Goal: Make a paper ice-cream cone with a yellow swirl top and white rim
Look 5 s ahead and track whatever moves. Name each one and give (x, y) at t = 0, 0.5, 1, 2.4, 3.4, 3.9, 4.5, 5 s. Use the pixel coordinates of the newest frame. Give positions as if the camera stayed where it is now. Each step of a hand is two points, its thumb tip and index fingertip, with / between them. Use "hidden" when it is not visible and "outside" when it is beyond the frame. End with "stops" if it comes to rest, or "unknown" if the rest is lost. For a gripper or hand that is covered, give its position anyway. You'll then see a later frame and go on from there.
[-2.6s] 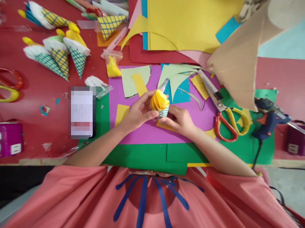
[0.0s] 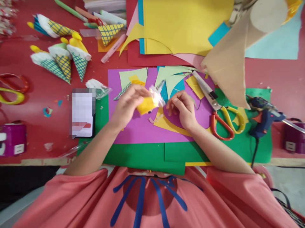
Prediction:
small plastic bag of yellow clay: (149, 103) (150, 110) (150, 109) (149, 109) (152, 102) (150, 112) (153, 116) (152, 116)
left hand: (141, 95)/(144, 91) (155, 118)/(153, 100) (154, 110)/(150, 98) (157, 114)/(156, 115) (134, 99)/(135, 103) (158, 119)/(153, 105) (161, 124)/(161, 116) (159, 121)/(158, 121)
right hand: (173, 96)/(174, 103) (160, 108)/(158, 109) (163, 104)/(165, 109) (158, 113)/(162, 122) (160, 110)/(161, 111) (162, 107)/(162, 113) (161, 110)/(163, 112) (163, 110)/(165, 114)

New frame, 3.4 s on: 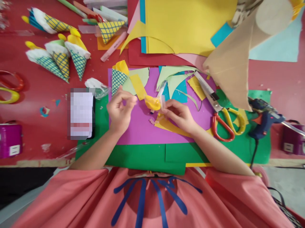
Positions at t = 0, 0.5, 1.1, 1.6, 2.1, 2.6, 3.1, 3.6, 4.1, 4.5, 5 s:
small plastic bag of yellow clay: (153, 103) (152, 113) (155, 118) (153, 117) (154, 115) (153, 119) (152, 119) (149, 114) stops
left hand: (135, 100)/(136, 103) (159, 120)/(155, 106) (163, 125)/(162, 117) (161, 122)/(159, 122) (163, 119)/(161, 118) (155, 108)/(157, 122) (156, 111)/(157, 116) (158, 116)/(149, 112) (154, 111)/(148, 110) (157, 113)/(150, 113) (156, 110)/(148, 111)
right hand: (162, 111)/(162, 112) (164, 108)/(163, 114) (162, 111)/(165, 114) (164, 111)/(166, 116) (166, 111)/(164, 111) (164, 114)/(163, 110) (163, 115)/(158, 112) (159, 120)/(155, 111) (157, 121)/(156, 111) (156, 122)/(156, 115) (161, 116)/(160, 113)

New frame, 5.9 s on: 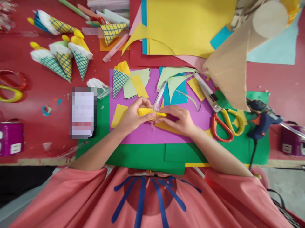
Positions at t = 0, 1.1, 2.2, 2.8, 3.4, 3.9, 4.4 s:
small plastic bag of yellow clay: (147, 112) (137, 101) (128, 99) stops
small yellow clay ball: (162, 115) (172, 100) (160, 113) (161, 115) (164, 116) (163, 111) (157, 110)
left hand: (159, 115)/(148, 108) (138, 96)/(136, 95) (161, 110)/(152, 117) (161, 109)/(154, 121) (166, 121)/(167, 111) (160, 111)/(165, 106) (164, 116)/(162, 105)
right hand: (160, 119)/(157, 115) (174, 98)/(166, 93) (161, 112)/(159, 117) (156, 121)/(155, 113) (173, 106)/(164, 118) (162, 115)/(162, 112) (166, 112)/(158, 113)

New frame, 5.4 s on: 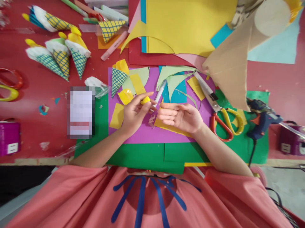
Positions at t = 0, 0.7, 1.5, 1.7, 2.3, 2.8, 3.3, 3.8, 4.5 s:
small yellow clay ball: (146, 100) (153, 110) (161, 118) (161, 121) (158, 106) (157, 111) (155, 117) hidden hidden
left hand: (149, 101)/(153, 99) (162, 114)/(159, 106) (164, 125)/(170, 114) (165, 126)/(168, 116) (144, 93)/(169, 98) (135, 90)/(168, 99) (141, 99)/(170, 103) (131, 92)/(164, 97) (136, 92)/(163, 99)
right hand: (175, 105)/(157, 106) (168, 109)/(166, 114) (171, 112)/(163, 131) (172, 102)/(157, 128) (151, 129)/(152, 97) (148, 143)/(142, 113) (151, 141)/(144, 112) (155, 140)/(144, 121) (157, 140)/(147, 121)

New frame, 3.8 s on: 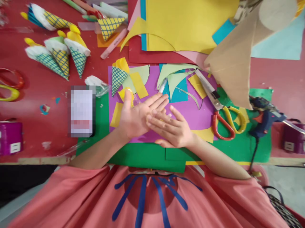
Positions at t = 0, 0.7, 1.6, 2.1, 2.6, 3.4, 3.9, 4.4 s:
small yellow clay ball: hidden hidden (155, 105) (141, 94) (146, 106) (156, 108) (158, 108) (152, 113)
left hand: (132, 90)/(165, 96) (137, 91)/(165, 97) (155, 103)/(161, 89) (138, 88)/(144, 80) (146, 88)/(151, 106) (156, 98)/(158, 103) (159, 107)/(161, 101) (155, 101)/(159, 107)
right hand: (157, 139)/(146, 120) (159, 139)/(149, 120) (164, 115)/(162, 97) (175, 102)/(171, 96) (201, 88)/(194, 95) (174, 109)/(173, 114) (171, 114)/(166, 117) (171, 114)/(161, 108)

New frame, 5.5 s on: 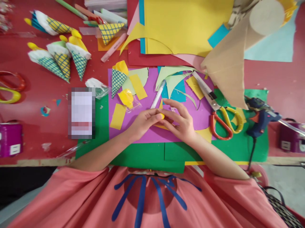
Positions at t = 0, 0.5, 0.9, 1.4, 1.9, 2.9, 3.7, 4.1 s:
green checked paper cone with yellow swirl top: (119, 77) (119, 77) (119, 77) (119, 77) (119, 77) (119, 73) (149, 112) (152, 112)
small yellow clay ball: (162, 116) (163, 115) (163, 117) (163, 117) (162, 116) (180, 107) (173, 104) (174, 102)
left hand: (161, 114)/(169, 116) (164, 113)/(170, 116) (163, 114)/(170, 117) (165, 117)/(169, 116) (164, 115)/(165, 111) (128, 79)/(116, 61) (155, 123)/(150, 106) (155, 119)/(153, 104)
right hand: (161, 121)/(157, 109) (159, 123)/(159, 105) (161, 122)/(159, 107) (160, 123)/(157, 108) (160, 123)/(157, 110) (182, 98)/(173, 112) (176, 101)/(167, 101) (176, 100)/(170, 99)

